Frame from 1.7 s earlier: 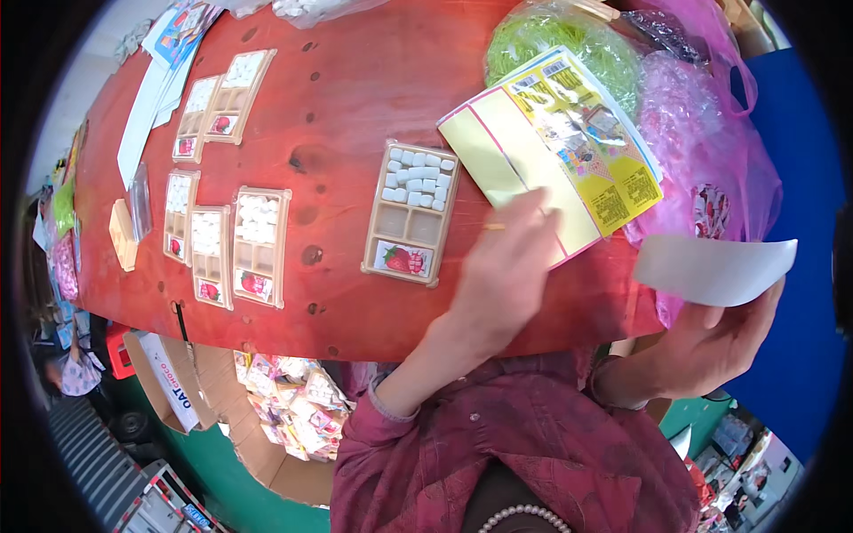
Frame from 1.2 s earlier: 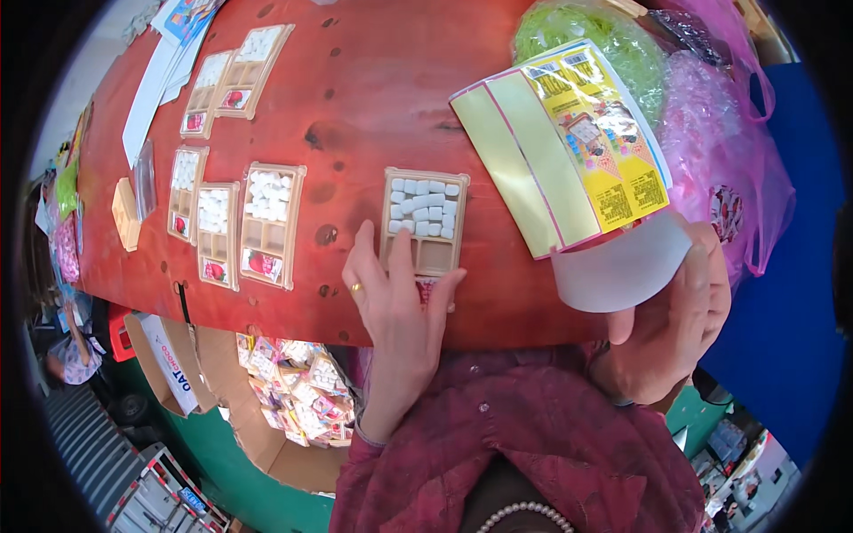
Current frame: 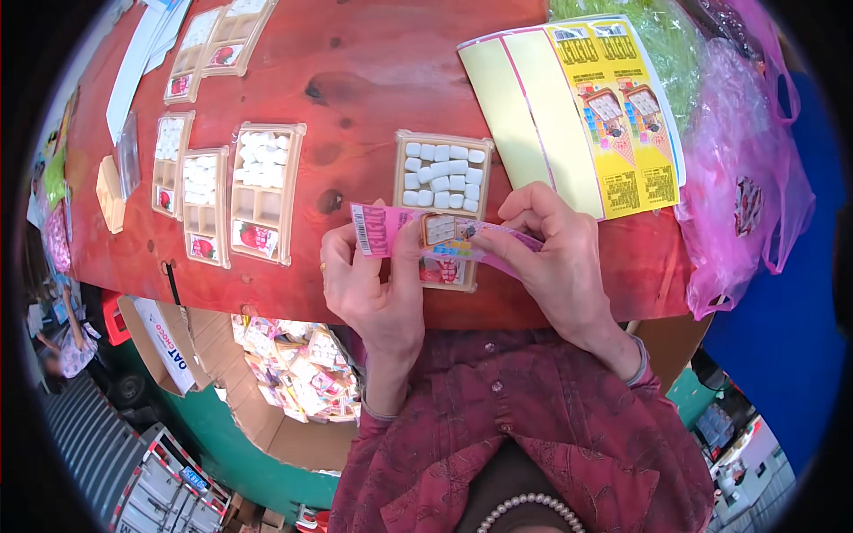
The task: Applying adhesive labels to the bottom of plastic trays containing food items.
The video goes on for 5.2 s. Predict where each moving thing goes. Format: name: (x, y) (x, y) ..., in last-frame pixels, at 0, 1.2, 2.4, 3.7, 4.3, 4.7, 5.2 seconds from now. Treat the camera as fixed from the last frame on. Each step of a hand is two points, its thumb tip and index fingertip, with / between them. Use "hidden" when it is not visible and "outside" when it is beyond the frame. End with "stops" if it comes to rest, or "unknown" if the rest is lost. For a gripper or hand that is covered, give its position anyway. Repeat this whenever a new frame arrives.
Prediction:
beige plastic candy tray: (441, 209) (405, 283) (513, 328) (533, 388) (533, 396) (465, 314) (275, 387)
pink adhesive label: (446, 236) (411, 305) (409, 353) (496, 370) (496, 394) (462, 339) (281, 387)
left hand: (412, 227)/(394, 213) (387, 314)/(375, 312) (427, 366)/(434, 346) (498, 380)/(471, 369) (507, 379)/(468, 349) (457, 375)/(445, 332) (273, 394)/(273, 374)
right hand: (487, 234)/(506, 220) (444, 288)/(467, 264) (496, 330)/(477, 314) (521, 361)/(508, 350) (532, 383)/(501, 361) (473, 353)/(465, 325) (607, 227)/(609, 181)

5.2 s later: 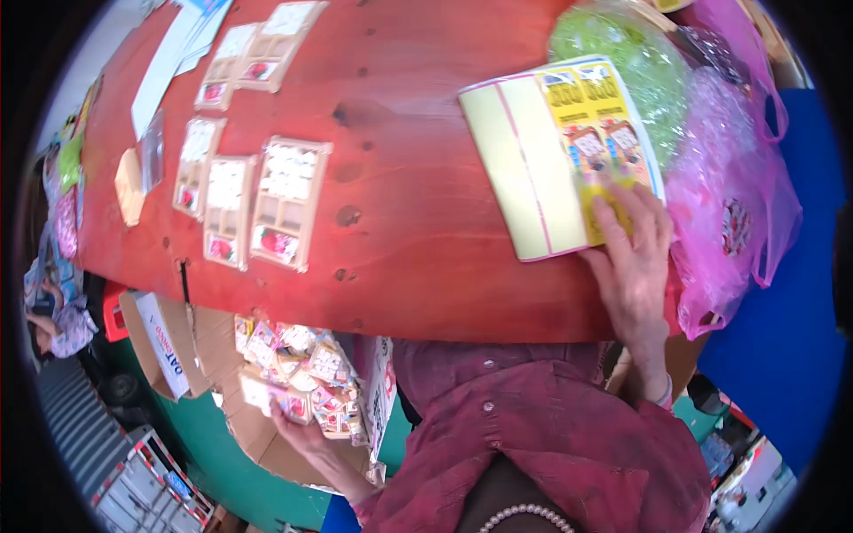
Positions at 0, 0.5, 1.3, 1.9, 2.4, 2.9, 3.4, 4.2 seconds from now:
stack of label sheets: (560, 157) (548, 148) (490, 176) (486, 200) (495, 254) (504, 240) (516, 242) (541, 253)
yellow adhesive label: (584, 149) (577, 140) (522, 177) (511, 195) (517, 248) (520, 234) (527, 234) (507, 238)
left hand: (273, 404)/(274, 385) (283, 373)/(266, 376) (475, 250)/(466, 215) (479, 299)/(460, 253) (322, 178)/(389, 174) (427, 232)/(425, 191) (448, 232)/(452, 226) (480, 275)/(489, 264)
right hand: (597, 249)/(596, 206) (601, 222)/(596, 194) (530, 282)/(547, 239) (537, 293)/(534, 261) (572, 323)/(564, 315) (567, 289)/(560, 278) (597, 267)/(570, 243) (504, 282)/(499, 253)

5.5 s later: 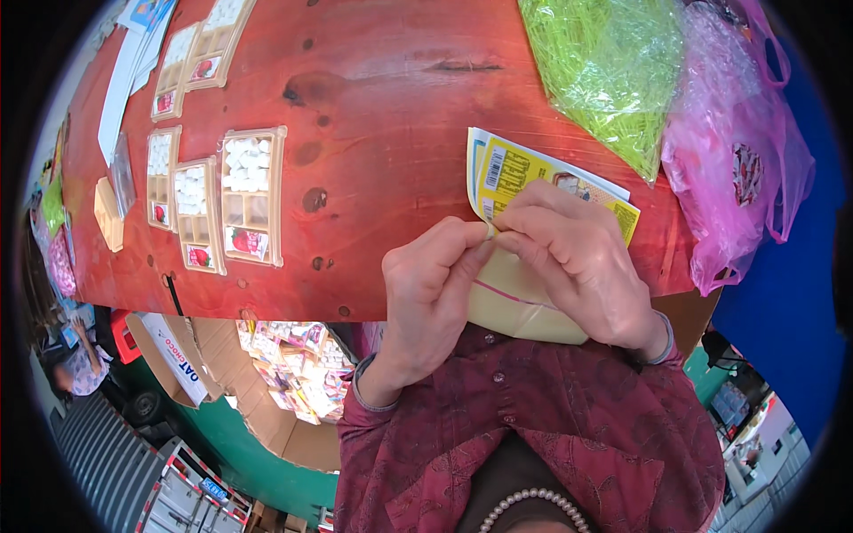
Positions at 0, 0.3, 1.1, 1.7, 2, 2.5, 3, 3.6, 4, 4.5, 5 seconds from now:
stack of label sheets: (544, 233) (548, 237) (550, 236) (523, 220) (466, 189) (505, 92) stops
yellow adhesive label: (496, 209) (498, 212) (495, 211) (534, 205) (708, 175) (737, 192) (681, 200) (642, 231) (403, 323) (386, 308) (380, 300)
beige plastic candy tray: (252, 196) (252, 196) (252, 196) (252, 196) (252, 196) (252, 196) (292, 199) (381, 257) stops
left hand: (485, 247)/(488, 234) (489, 248)/(494, 235) (487, 245)/(489, 235) (446, 254)/(449, 242) (332, 246)/(338, 235) (385, 156)/(364, 119) (299, 202)/(265, 183) (442, 316)/(370, 263) (396, 335)/(365, 300) (346, 325)/(326, 307) (343, 311)/(320, 305)
right hand: (517, 244)/(513, 231) (516, 248)/(515, 235) (513, 241)/(513, 228) (566, 181)/(552, 186) (780, 184)/(771, 150) (783, 218)/(780, 187) (750, 214)/(743, 156) (718, 222)/(688, 171) (446, 387)/(424, 296) (448, 302)/(444, 269) (428, 291)/(437, 267)

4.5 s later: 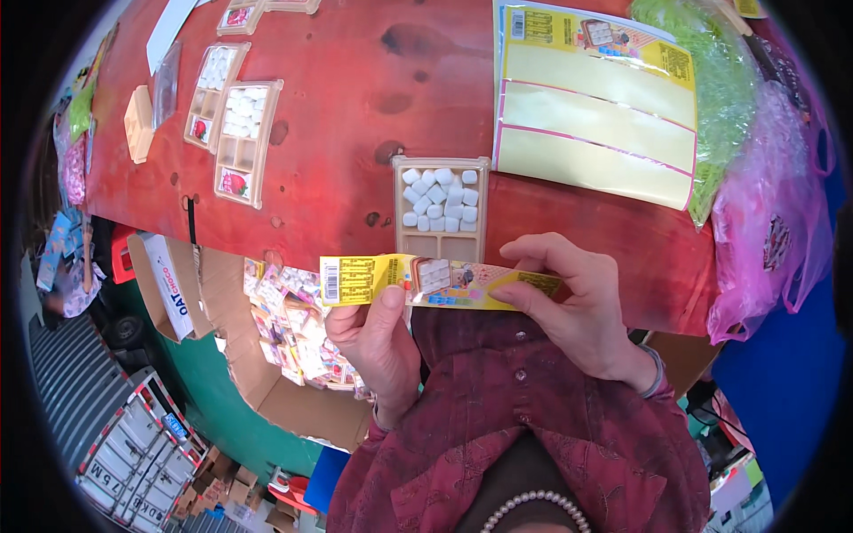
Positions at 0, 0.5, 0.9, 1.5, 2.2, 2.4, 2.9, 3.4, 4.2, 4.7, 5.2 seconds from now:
yellow adhesive label: (440, 281) (432, 272) (429, 256) (421, 276) (412, 302) (404, 305) (480, 331) (490, 342) (490, 347) (477, 355) (484, 326)
beige plastic candy tray: (441, 227) (441, 227) (441, 231) (425, 253) (406, 281) (389, 277) (514, 368) (536, 370) (514, 372) (497, 371) (494, 340)
left hand: (390, 290)/(372, 266) (387, 274)/(363, 263) (383, 257)/(363, 252) (381, 281)/(361, 277) (389, 322)/(363, 299) (380, 331)/(350, 307) (426, 387)/(416, 353) (477, 351)/(489, 313) (483, 346)/(487, 312) (470, 344)/(469, 320) (475, 350)/(456, 319)
right hand: (505, 289)/(510, 256) (485, 274)/(500, 252) (473, 252)/(499, 244) (458, 265)/(487, 258) (440, 289)/(467, 260) (448, 295)/(475, 276) (495, 330)/(482, 312) (526, 350)/(518, 332) (522, 358)/(520, 342) (512, 361)/(505, 346) (513, 336)/(508, 322)

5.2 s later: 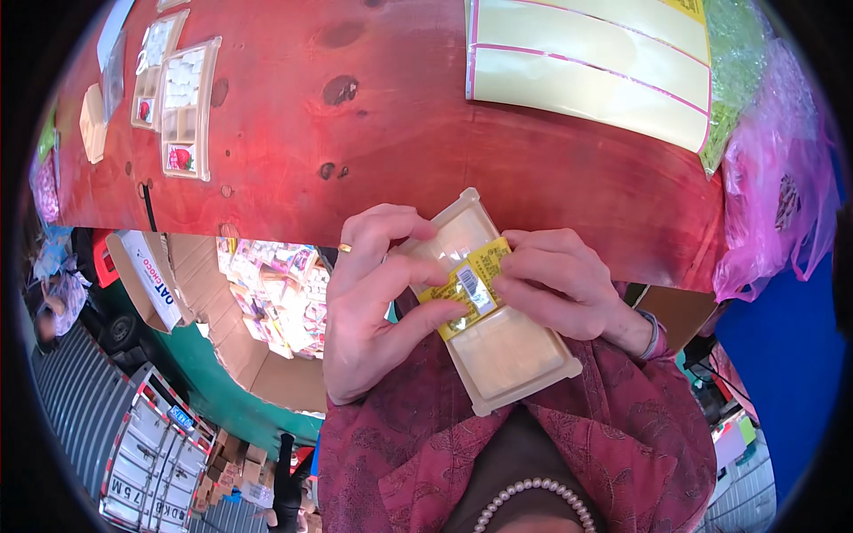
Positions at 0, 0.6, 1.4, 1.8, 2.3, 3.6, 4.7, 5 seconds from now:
yellow adhesive label: (469, 288) (469, 269) (475, 246) (492, 242) (497, 237) (470, 256) (475, 264) (504, 287)
beige plastic candy tray: (482, 304) (480, 286) (478, 280) (479, 280) (466, 268) (440, 255) (444, 259) (446, 266)
left hand: (460, 316)/(435, 281) (477, 321)/(448, 255) (447, 278)/(438, 281) (430, 269)/(416, 268) (399, 335)/(371, 237) (450, 277)/(412, 224) (450, 260)/(431, 209) (451, 262)/(435, 209)
right hand: (505, 296)/(497, 281) (506, 285)/(501, 266) (508, 272)/(501, 254) (509, 274)/(504, 258) (503, 269)/(499, 252) (496, 254)/(498, 230) (498, 270)/(496, 246) (526, 277)/(528, 267)

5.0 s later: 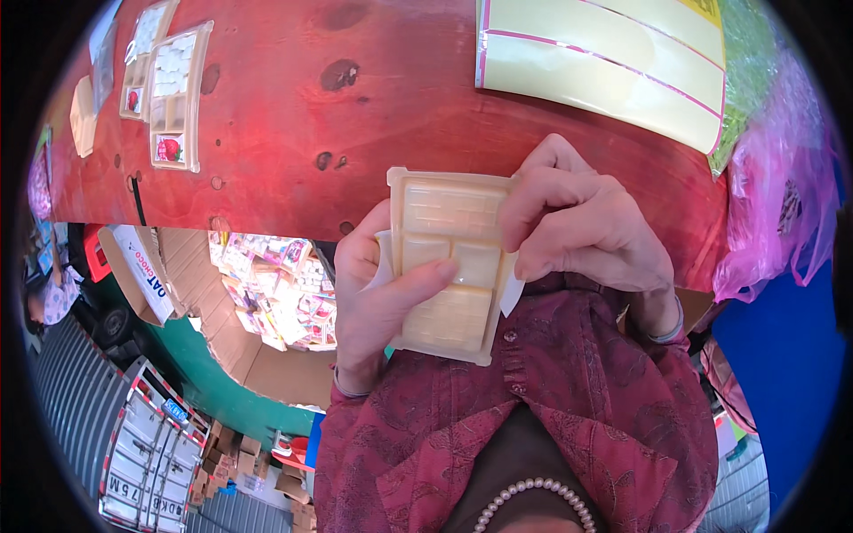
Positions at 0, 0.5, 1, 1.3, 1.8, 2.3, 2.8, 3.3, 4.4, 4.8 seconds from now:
yellow adhesive label: (510, 286) (492, 277) (495, 265) (511, 262) (508, 245) (513, 219) (539, 206) (498, 245) (500, 199) (495, 197)
beige plastic candy tray: (450, 264) (457, 258) (466, 254) (480, 259) (477, 247) (476, 226) (506, 220) (500, 212) (495, 189) (485, 187)
left hand: (455, 260)/(438, 203) (473, 256)/(458, 208) (494, 266)/(467, 210) (499, 269)/(476, 207) (489, 257)/(459, 189) (500, 272)/(445, 164) (462, 182)/(484, 159) (459, 241)/(473, 183) (483, 210)/(465, 156) (483, 205)/(467, 156)
right hand: (534, 277)/(536, 266) (517, 286)/(497, 262) (490, 265)/(478, 219) (517, 227)/(525, 179) (501, 227)/(561, 108) (514, 214)/(538, 126) (531, 195)/(542, 116) (522, 210)/(562, 134) (523, 209)/(541, 196) (519, 202)/(545, 192)

